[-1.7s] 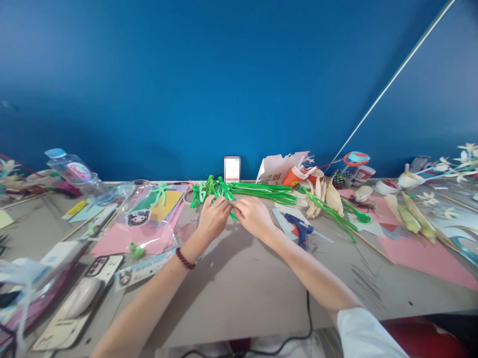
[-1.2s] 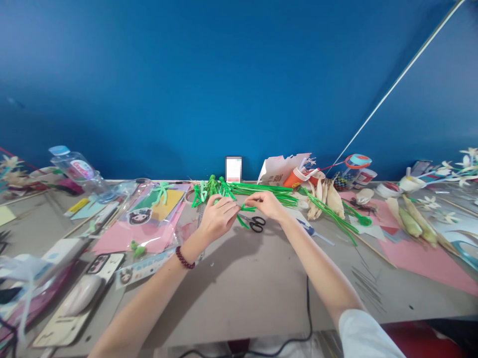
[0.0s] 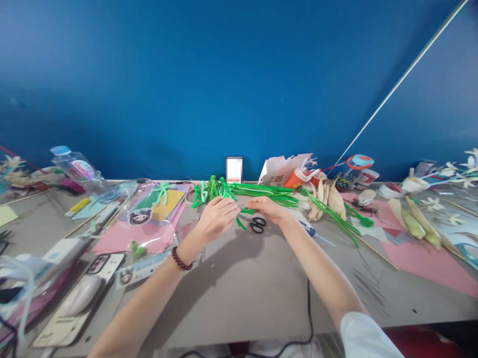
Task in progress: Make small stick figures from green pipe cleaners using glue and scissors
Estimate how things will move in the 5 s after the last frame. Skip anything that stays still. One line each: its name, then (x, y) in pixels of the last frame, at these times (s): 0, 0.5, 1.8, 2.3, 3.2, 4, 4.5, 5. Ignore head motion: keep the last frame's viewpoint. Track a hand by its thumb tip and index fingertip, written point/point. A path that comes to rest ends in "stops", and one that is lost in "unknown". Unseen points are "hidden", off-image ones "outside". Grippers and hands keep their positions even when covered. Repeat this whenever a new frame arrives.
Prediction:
left hand: (237, 213)/(242, 213) (236, 207)/(239, 205) (230, 206)/(234, 208) (239, 214)/(244, 215) (231, 204)/(232, 205) (236, 206)/(237, 210) (237, 208)/(239, 206) (241, 208)/(244, 214)
right hand: (245, 206)/(245, 208) (245, 206)/(244, 205) (238, 208)/(237, 212) (246, 208)/(247, 209) (247, 201)/(236, 196) (238, 205)/(240, 207) stops

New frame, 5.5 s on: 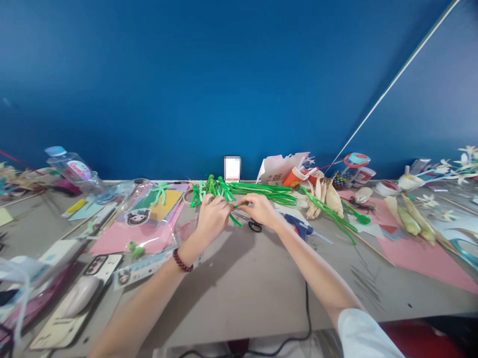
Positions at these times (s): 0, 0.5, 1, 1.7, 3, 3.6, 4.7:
green pipe cleaner stick figure: (234, 212) (235, 208) (232, 212) (234, 207) (233, 213) (228, 208) (222, 223)
left hand: (230, 207)/(235, 210) (232, 203)/(234, 204) (234, 213)/(235, 214) (231, 211)/(231, 212) (231, 219)/(235, 217) (223, 216)/(228, 212) (220, 208)/(218, 210)
right hand: (238, 206)/(237, 207) (241, 203)/(242, 203) (239, 207)/(236, 208) (238, 211)/(237, 211) (240, 215)/(237, 215) (249, 205)/(248, 204) (253, 186)/(248, 184)

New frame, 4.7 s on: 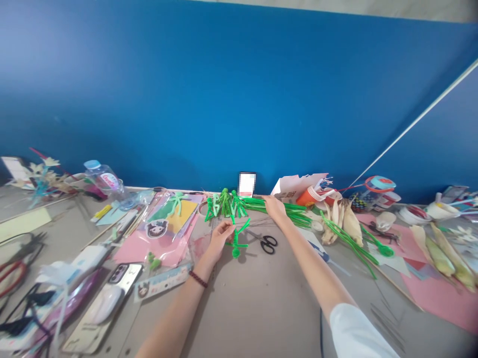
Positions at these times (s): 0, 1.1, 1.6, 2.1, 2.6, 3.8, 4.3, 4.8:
green pipe cleaner stick figure: (237, 242) (233, 238) (236, 242) (236, 253) (241, 251) (237, 243) (241, 247) (247, 242)
single green pipe cleaner: hidden (296, 203) (279, 176) (242, 190) (241, 192) (246, 228) stops
left hand: (236, 226)/(233, 228) (235, 229)/(234, 225) (239, 233)/(239, 228) (245, 238)/(247, 238) (248, 240)/(248, 240) (238, 231)/(236, 234) (240, 234)/(239, 234) (239, 236)/(237, 230)
right hand: (266, 202)/(261, 199) (297, 202)/(288, 194) (274, 205)/(274, 193) (245, 220)/(247, 218) (246, 219)/(245, 216) (321, 265)/(326, 273) (321, 260)/(323, 275) (313, 255)/(322, 273)

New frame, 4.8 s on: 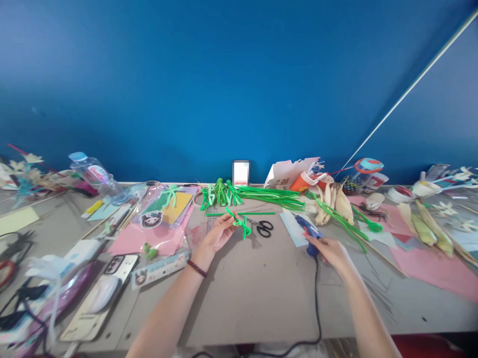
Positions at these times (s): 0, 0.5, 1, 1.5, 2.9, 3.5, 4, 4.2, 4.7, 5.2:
green pipe cleaner stick figure: (242, 226) (240, 232) (233, 235) (245, 234) (238, 234) stops
blue hot glue gun: (310, 232) (315, 227) (279, 226) (274, 230) (274, 232) stops
left hand: (235, 221)/(233, 215) (239, 221)/(235, 222) (239, 221)/(237, 225) (243, 226)/(244, 223) stops
right hand: (307, 235)/(316, 251) (308, 232)/(311, 238) (275, 230)/(270, 232) (271, 233)/(267, 239) (268, 236)/(269, 246) (267, 236)/(272, 251) (266, 238)/(267, 246) (266, 238)/(265, 243) (267, 237)/(267, 245) (267, 238)/(269, 247)

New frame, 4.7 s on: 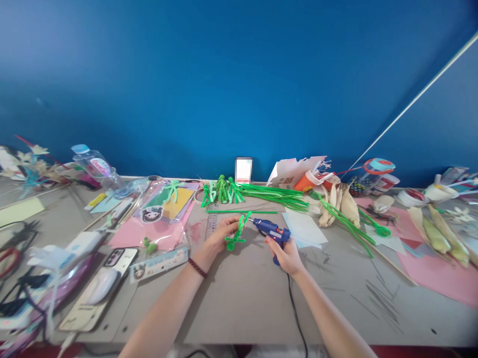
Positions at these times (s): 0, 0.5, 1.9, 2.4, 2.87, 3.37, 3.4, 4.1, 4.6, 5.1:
green pipe cleaner stick figure: (238, 234) (237, 234) (239, 234) (239, 234) (239, 234) (238, 234) (238, 234) (241, 232) (245, 229) (248, 228)

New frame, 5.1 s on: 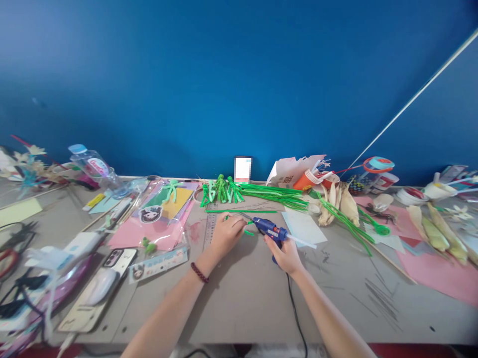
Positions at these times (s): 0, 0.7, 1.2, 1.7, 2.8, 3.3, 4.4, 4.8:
green pipe cleaner stick figure: (247, 228) (247, 224) (243, 219) (247, 223) (238, 218) (240, 222) (233, 216) (231, 222)
blue hot glue gun: (272, 232) (277, 229) (277, 229) (278, 228) (270, 234) (276, 232) (280, 223) (296, 226)
left hand: (242, 226)/(249, 226) (244, 231)/(249, 233) (238, 225)/(244, 223) (240, 226)/(246, 227) (238, 219)/(239, 219) (239, 221)/(242, 222) (233, 215)/(234, 215) (234, 214)/(233, 211)
right hand: (266, 237)/(268, 245) (272, 231)/(269, 241) (273, 230)/(269, 241) (274, 230)/(269, 239) (265, 242)/(269, 248) (269, 236)/(267, 243) (273, 242)/(267, 227) unknown

